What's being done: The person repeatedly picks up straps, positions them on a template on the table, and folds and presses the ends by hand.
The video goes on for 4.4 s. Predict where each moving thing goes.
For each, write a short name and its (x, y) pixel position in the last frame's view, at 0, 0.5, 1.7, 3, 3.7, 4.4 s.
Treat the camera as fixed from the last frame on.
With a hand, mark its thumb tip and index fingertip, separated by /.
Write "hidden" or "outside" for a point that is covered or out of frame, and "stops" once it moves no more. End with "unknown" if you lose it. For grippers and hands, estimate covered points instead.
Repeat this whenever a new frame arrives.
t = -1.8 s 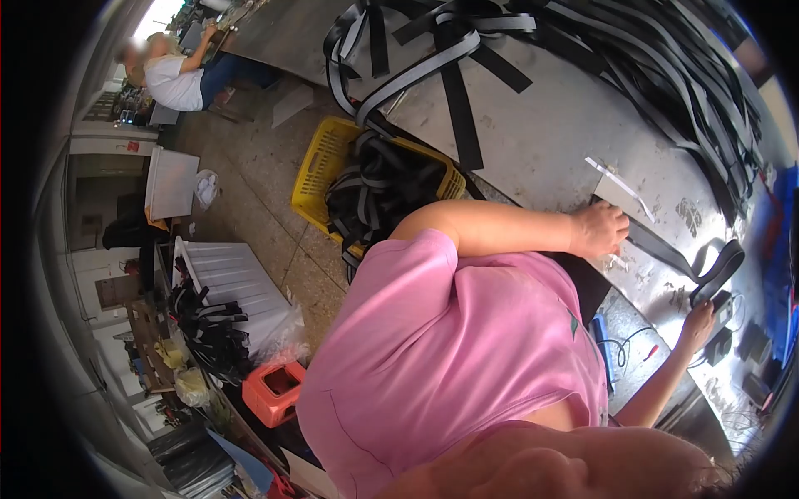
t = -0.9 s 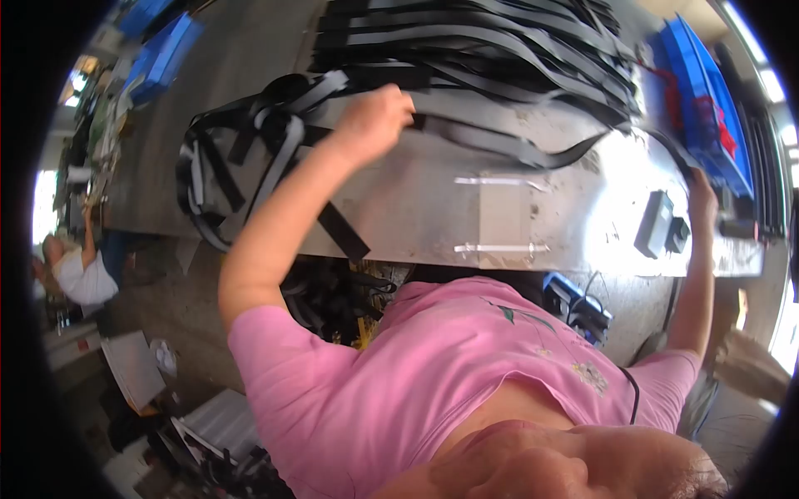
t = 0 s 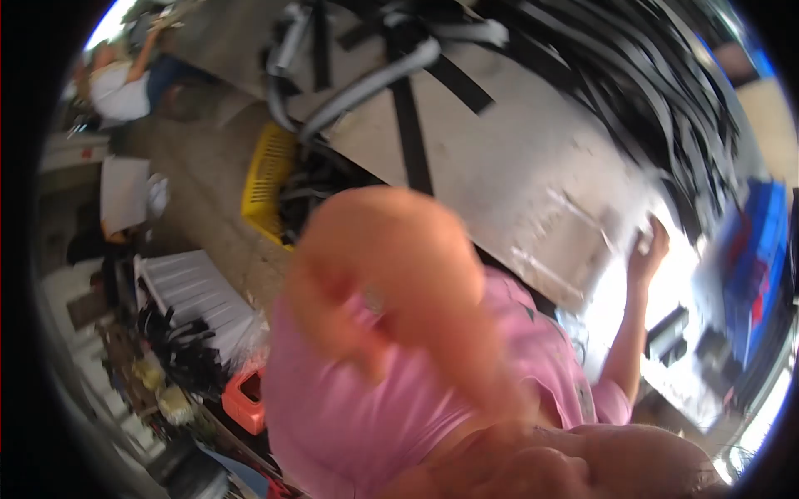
black and gray strap: (368, 85) (368, 85) (389, 63) (655, 245) (666, 287) (667, 286)
left hand: (407, 394)/(416, 403) (402, 454)/(403, 459) (366, 70)/(363, 62) (552, 235)/(579, 223) (553, 242)/(568, 235) (542, 264)/(567, 232)
right hand: (640, 235)/(650, 218) (610, 257)/(620, 244) (575, 242)/(582, 223) (646, 271)/(641, 259) (586, 275)/(597, 259) (558, 266)/(574, 239)

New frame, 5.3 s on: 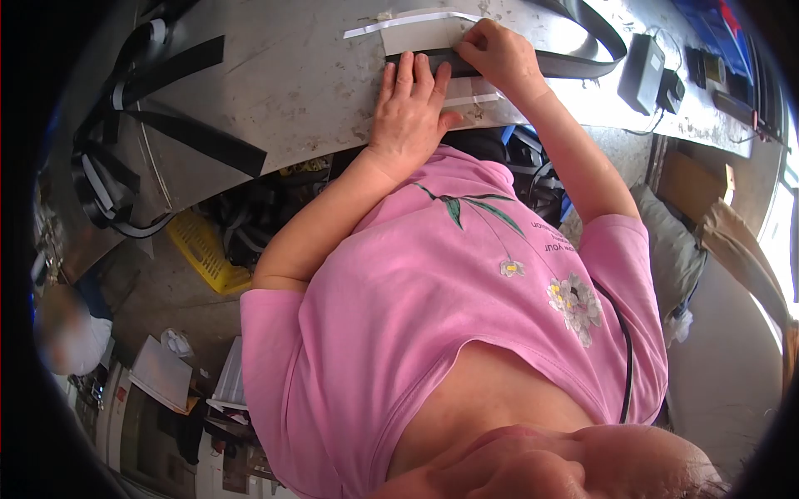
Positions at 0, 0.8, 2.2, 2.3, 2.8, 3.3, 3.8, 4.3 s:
black and gray strap: (607, 35) (589, 18) outside outside outside outside outside outside
left hand: (456, 115)/(449, 69) (508, 86)/(492, 75) (382, 89)/(357, 41) (320, 89)/(296, 42) (172, 132)/(156, 97) (448, 29)/outside outside outside
right hand: (461, 45)/(473, 42) (500, 49)/(508, 48) (413, 37)/outside (350, 29)/outside (175, 76)/(182, 39) outside (463, 3)/outside outside

